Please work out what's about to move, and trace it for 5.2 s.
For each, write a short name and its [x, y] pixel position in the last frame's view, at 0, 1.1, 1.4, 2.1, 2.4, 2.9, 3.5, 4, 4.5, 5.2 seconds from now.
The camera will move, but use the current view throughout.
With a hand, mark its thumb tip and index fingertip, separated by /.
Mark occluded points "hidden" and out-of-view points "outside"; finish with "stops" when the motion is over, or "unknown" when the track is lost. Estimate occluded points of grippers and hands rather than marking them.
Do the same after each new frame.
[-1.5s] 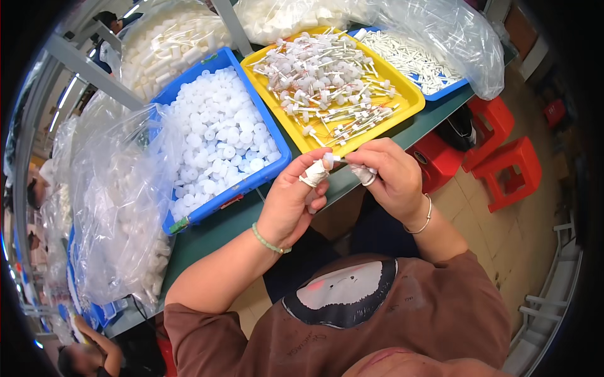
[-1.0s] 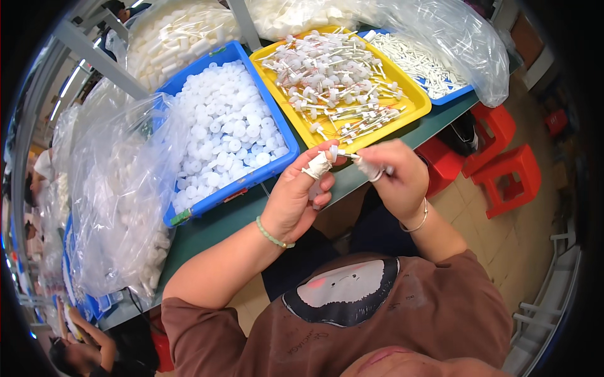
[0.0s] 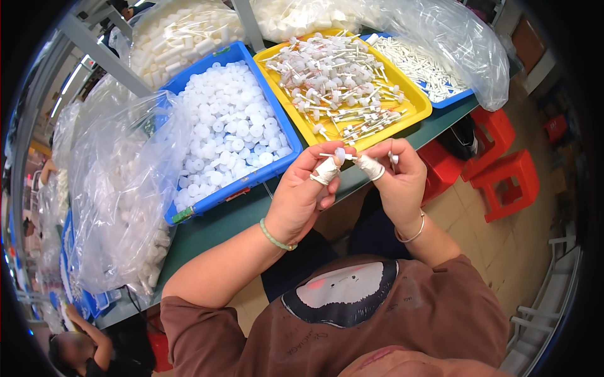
translucent round cap: hidden hidden hidden hidden [353, 179] [340, 161] [338, 156] [340, 155] [348, 166] [344, 166]
thin white plastic stem: hidden hidden hidden [365, 166] [366, 168] [368, 171] [371, 175] [370, 171] [367, 172] [352, 168]
left hand: [334, 160]/[342, 145] [338, 172]/[354, 168] [330, 158]/[347, 150] [358, 188]/[369, 183] [349, 182]/[366, 175] [332, 162]/[341, 144] [332, 157]/[347, 147] [335, 158]/[347, 147] [346, 176]/[351, 152] [341, 175]/[345, 158]
right hand: [363, 163]/[371, 150] [389, 65]/[376, 49] [380, 78]/[367, 57] [376, 150]/[365, 110] [369, 159]/[357, 142] [369, 168]/[369, 154] [357, 174]/[360, 160] [356, 171]/[359, 161] [358, 173]/[360, 161] [362, 176]/[360, 169]

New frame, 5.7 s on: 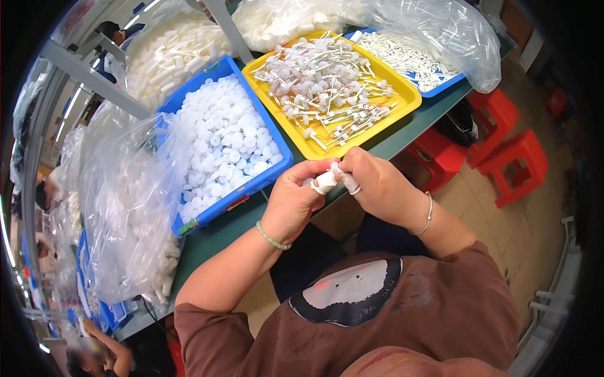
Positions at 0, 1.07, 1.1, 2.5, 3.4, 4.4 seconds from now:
translucent round cap: [335, 169] [329, 162] [328, 161] [326, 161] hidden hidden
left hand: [333, 179]/[335, 167] [328, 168]/[330, 158] [327, 168]/[330, 157] [326, 167]/[328, 158] [326, 185]/[342, 167] [323, 163]/[338, 150]
right hand: [341, 181]/[343, 171] [409, 63]/[404, 57] [412, 61]/[408, 55] [363, 160]/[354, 152] [333, 57]/[320, 45] [359, 167]/[356, 156]

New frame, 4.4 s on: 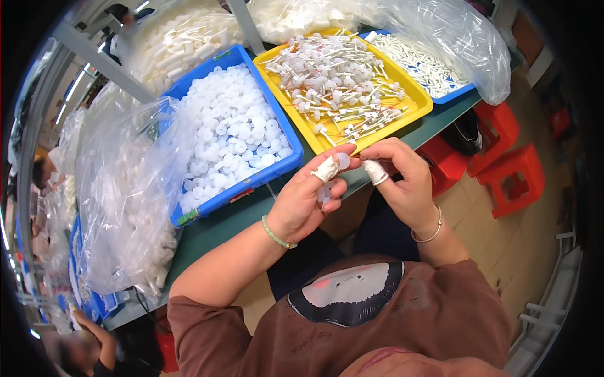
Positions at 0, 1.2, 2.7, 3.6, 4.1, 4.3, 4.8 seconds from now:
thin white plastic stem: hidden [367, 171] [359, 165] [359, 162] [356, 164] [351, 162] hidden
left hand: [336, 160]/[350, 147] [345, 177]/[347, 159] [337, 166]/[339, 156] [336, 164]/[336, 156] [341, 170]/[339, 155] [339, 169]/[340, 155] [333, 178]/[356, 171]
right hand: [371, 167]/[369, 155] [361, 180]/[363, 158] [427, 73]/[427, 68] [383, 172]/[377, 161] [368, 178]/[366, 158] [365, 171]/[365, 159] [350, 90]/[344, 81]

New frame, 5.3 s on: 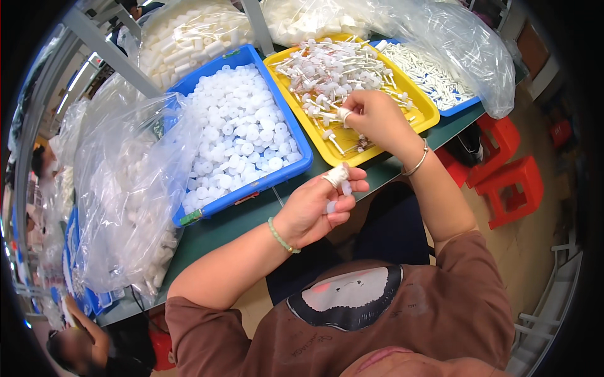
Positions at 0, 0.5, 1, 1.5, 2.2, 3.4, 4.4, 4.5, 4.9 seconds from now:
translucent round cap: [346, 188] [344, 169] [346, 168] [353, 171] [352, 184] [345, 165] [347, 168] [349, 171] [347, 165]
thin white plastic stem: hidden hidden hidden [369, 176] hidden [368, 167] [365, 170] [363, 175] [354, 170]
left hand: [341, 177]/[363, 172] [339, 167]/[348, 151] [341, 167]/[344, 151] [349, 180]/[351, 161] [350, 195]/[352, 175] [343, 169]/[347, 156] [345, 175]/[347, 163] [345, 177]/[348, 164] [347, 174]/[348, 157]
right hand: [346, 115]/[353, 114] [385, 163]/[379, 148] [367, 182]/[368, 171] [363, 186]/[369, 167] [361, 196]/[365, 191] [417, 124]/[406, 109] [383, 180]/[377, 164] [375, 190]/[368, 169] [369, 184]/[360, 163]

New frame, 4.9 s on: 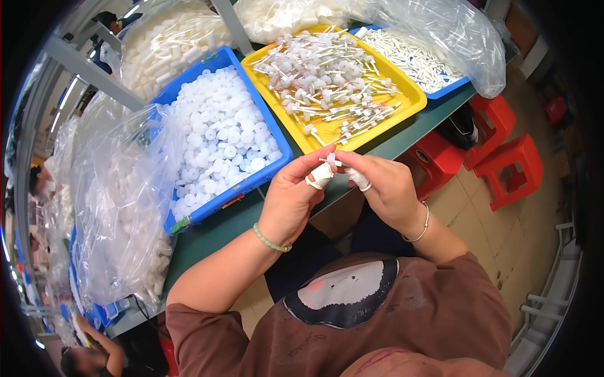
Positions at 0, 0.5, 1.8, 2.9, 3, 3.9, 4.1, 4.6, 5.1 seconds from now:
thin white plastic stem: hidden hidden hidden hidden hidden [376, 148] [377, 156] [380, 167] [378, 182]
left hand: [330, 169]/[332, 150] [329, 171]/[347, 161] [340, 180]/[355, 172] [322, 159]/[336, 142] [323, 162]/[336, 143] [321, 163]/[346, 153] [326, 165]/[345, 155] [331, 167]/[343, 165] [331, 169]/[341, 168]
right hand: [354, 177]/[343, 156] [333, 37]/[323, 24] [393, 61]/[376, 55] [373, 101]/[359, 90] [375, 123]/[357, 107] [361, 164]/[361, 146] [361, 169]/[363, 151] [364, 173]/[366, 159] [362, 183]/[359, 172]

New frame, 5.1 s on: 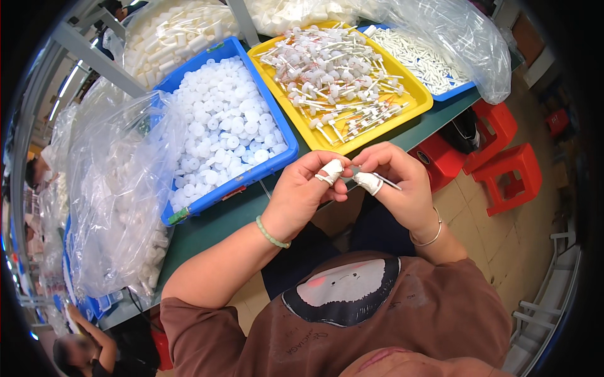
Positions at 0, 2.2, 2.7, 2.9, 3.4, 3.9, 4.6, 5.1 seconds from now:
thin white plastic stem: [383, 180] [373, 185] [371, 185] [379, 183] [377, 174] hidden hidden hidden
left hand: [336, 165]/[347, 164] [331, 158]/[339, 142] [329, 157]/[336, 140] [332, 159]/[337, 142] [336, 163]/[339, 139] [340, 169]/[347, 147] [338, 169]/[343, 151] [335, 167]/[341, 154]
right hand: [367, 181]/[365, 169] [357, 172]/[360, 153] [349, 183]/[352, 155] [362, 177]/[358, 154] [360, 177]/[356, 160] [362, 173]/[362, 161] [360, 175]/[364, 159] [357, 173]/[353, 168]

